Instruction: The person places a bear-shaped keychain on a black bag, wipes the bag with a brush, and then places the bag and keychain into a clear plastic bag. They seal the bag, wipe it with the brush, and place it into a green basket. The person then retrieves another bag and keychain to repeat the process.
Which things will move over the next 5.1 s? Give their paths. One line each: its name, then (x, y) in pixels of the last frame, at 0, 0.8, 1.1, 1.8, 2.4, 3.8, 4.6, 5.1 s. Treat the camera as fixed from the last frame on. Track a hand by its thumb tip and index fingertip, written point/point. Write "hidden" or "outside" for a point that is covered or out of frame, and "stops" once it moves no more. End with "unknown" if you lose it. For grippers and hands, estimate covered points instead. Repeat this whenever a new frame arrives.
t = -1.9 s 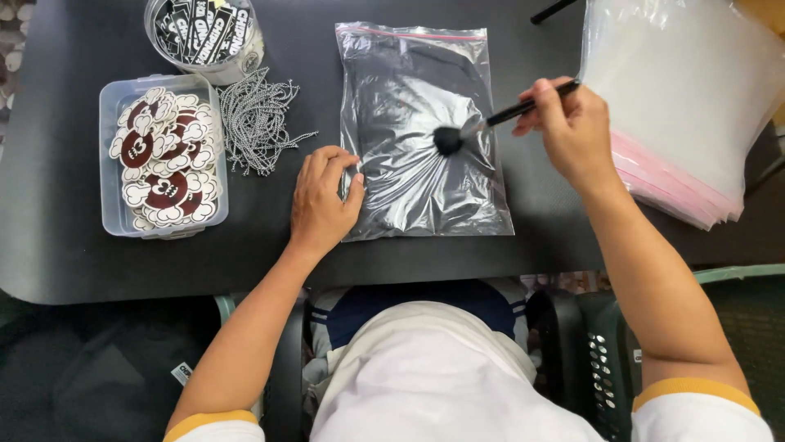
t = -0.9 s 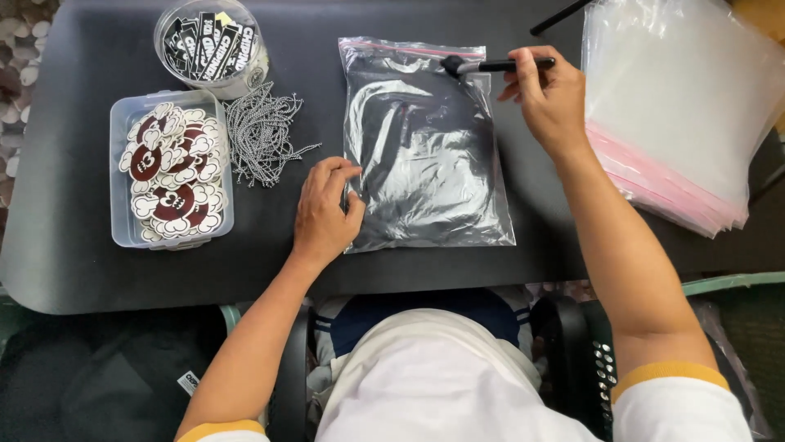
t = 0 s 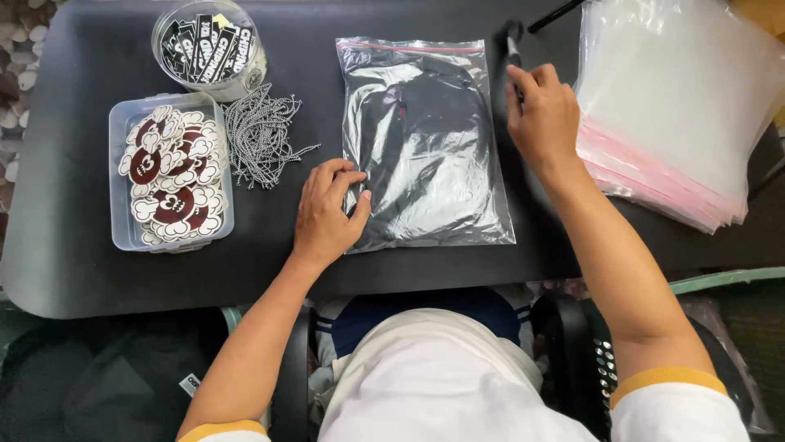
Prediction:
black makeup brush: (515, 64) (552, 92) stops
clear zip bag containing black pouch: (423, 145) (431, 139) (514, 134) (429, 160) (429, 156) (426, 176) stops
left hand: (365, 192)/(362, 179) (367, 195)/(364, 183) (366, 197)/(366, 183) (370, 165)/(349, 144) (349, 67)/(337, 55) (441, 68)/(435, 79) stops
right hand: (513, 87)/(511, 76) (496, 110)/(505, 109) (508, 38)/(535, 27) (495, 81)/(508, 77) (494, 54)/(492, 57) (481, 70)/(488, 76) (478, 70)/(480, 73) (468, 82)/(469, 61)

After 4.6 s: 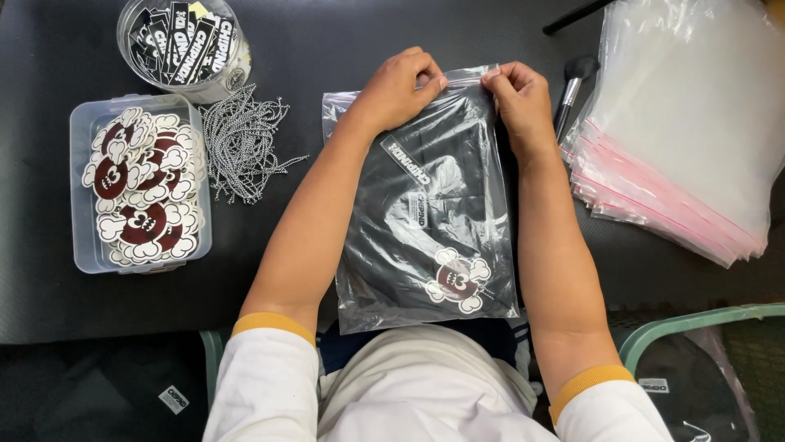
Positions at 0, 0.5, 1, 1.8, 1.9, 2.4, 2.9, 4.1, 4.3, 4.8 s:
left hand: (445, 80)/(439, 88) (444, 80)/(439, 90) (448, 83)/(446, 90) (448, 81)/(443, 89) (448, 81)/(444, 89) (447, 83)/(445, 90) (449, 82)/(445, 90) (423, 71)/(407, 82) (423, 67)/(405, 52) (349, 207)/(327, 190)
right hand: (486, 77)/(488, 81) (474, 91)/(477, 68) (487, 80)/(486, 80) (490, 73)/(491, 80) (491, 73)/(489, 79) (478, 79)/(477, 83) (472, 81)/(470, 84) (472, 80)/(473, 79) (483, 67)/(482, 64) (492, 153)/(512, 142)

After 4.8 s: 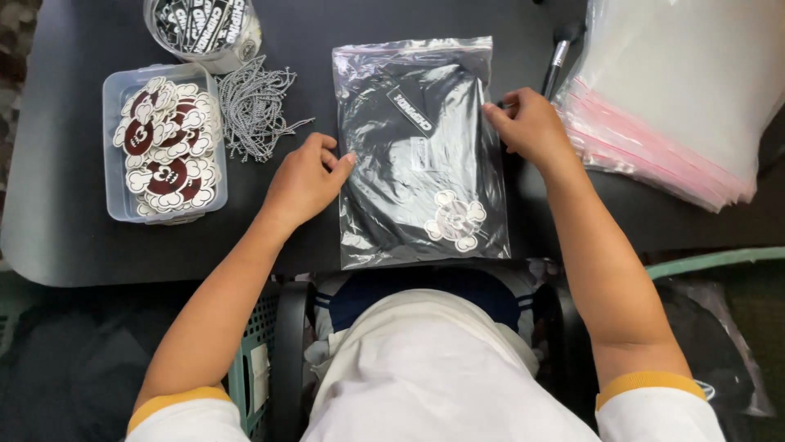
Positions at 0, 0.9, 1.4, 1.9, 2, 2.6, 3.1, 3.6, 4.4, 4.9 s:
clear zip bag containing black pouch: (421, 152) (652, 190) outside (706, 353) (691, 338) (660, 401) stops
left hand: (352, 158)/(332, 146) (500, 151)/(500, 115) outside (676, 411)/(671, 394) (645, 428)/(627, 411) (524, 423)/(497, 418) (419, 335)/(412, 326) (136, 142)/(106, 119) (146, 153)/(129, 138) (43, 227)/(46, 238)
right hand: (485, 110)/(504, 102) (667, 224)/(689, 218) outside (624, 390)/(651, 363) (614, 379)/(630, 352) (516, 218)/(514, 211) (274, 143)/(266, 131) (163, 144)/(132, 112) (158, 157)/(134, 118) (127, 163)/(116, 125)

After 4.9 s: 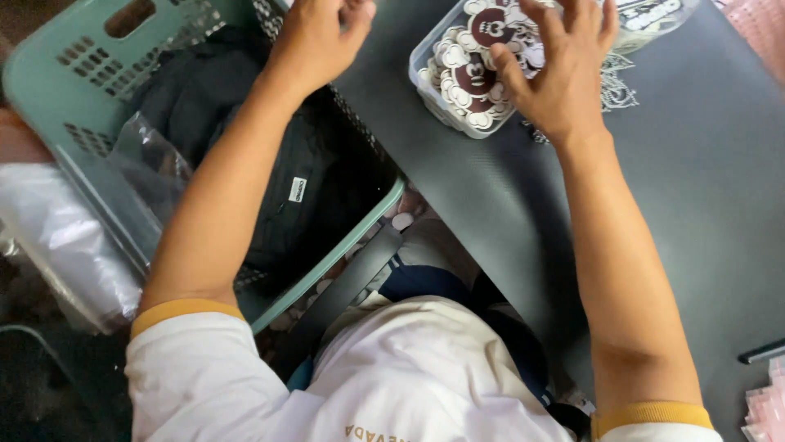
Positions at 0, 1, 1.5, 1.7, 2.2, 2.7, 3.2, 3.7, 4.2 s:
black zippered pouch: (270, 178) hidden hidden hidden (604, 202) (739, 218) (725, 198) (737, 211) (737, 211)
right hand: (493, 45)/(522, 10) (305, 157)/(296, 137) (320, 148)/(320, 114) (354, 105)/(405, 7) (686, 254)/(708, 240) (763, 268)/outside (747, 264)/(778, 263) (747, 267)/(757, 267) (746, 270)/(756, 268)

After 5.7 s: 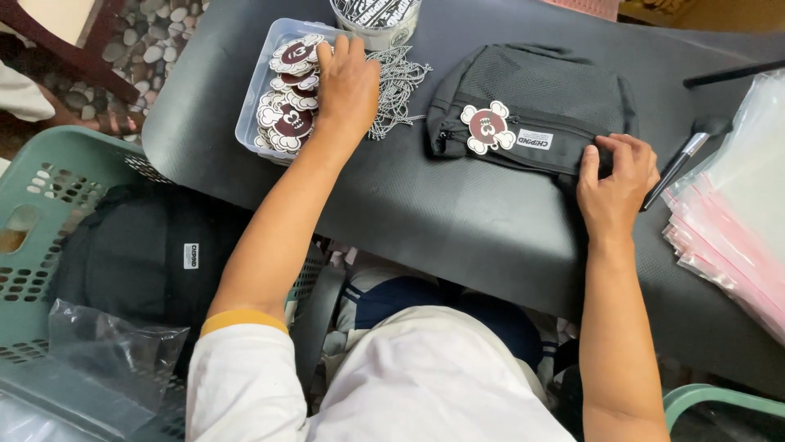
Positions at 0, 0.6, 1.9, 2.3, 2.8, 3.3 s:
maroon and white bear-shaped tag: (487, 126) (487, 126) (496, 121) (506, 92) (477, 77) (478, 80)
small silver ball chain: hidden hidden (553, 95) (541, 100) (511, 98) (517, 110)
left hand: (364, 82)/(368, 87) (363, 48)/(361, 52) (501, 156)/(499, 95) (492, 111)/(487, 98) (465, 88)/(460, 91) (466, 90)/(461, 93)
right hand: (592, 150)/(598, 143) (594, 149)/(601, 141) (531, 112)/(532, 95) (530, 97)/(539, 79) (534, 98)/(531, 90) (540, 97)/(542, 107)

